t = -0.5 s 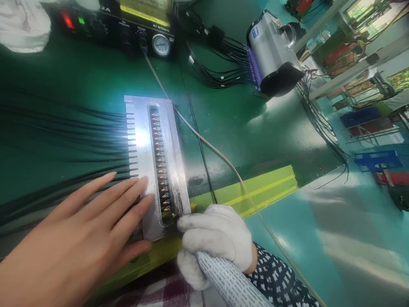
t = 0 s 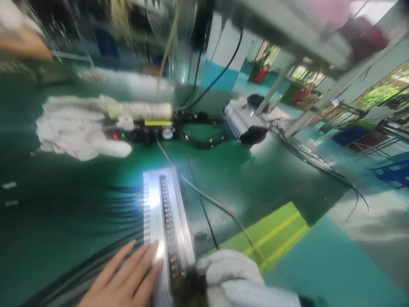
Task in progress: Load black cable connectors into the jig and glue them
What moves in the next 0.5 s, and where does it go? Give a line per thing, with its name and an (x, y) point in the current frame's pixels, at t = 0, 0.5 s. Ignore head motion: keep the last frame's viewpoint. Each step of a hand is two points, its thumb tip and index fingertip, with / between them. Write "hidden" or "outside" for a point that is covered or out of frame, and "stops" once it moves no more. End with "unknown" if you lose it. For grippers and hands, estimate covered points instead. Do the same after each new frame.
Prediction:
glue dispenser syringe: (246, 294) (228, 137)
left hand: (166, 301)/(165, 266) (135, 106)/(131, 105)
right hand: (201, 281)/(207, 276) (229, 111)/(214, 125)

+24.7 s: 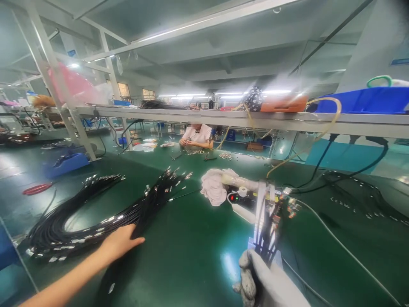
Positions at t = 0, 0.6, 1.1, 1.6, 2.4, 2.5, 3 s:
bunch of black connector cables: (137, 223) (185, 241) (237, 259) (237, 248) (233, 274) (236, 277) (239, 271)
bunch of black connector cables: (263, 256) (259, 288) outside outside stops

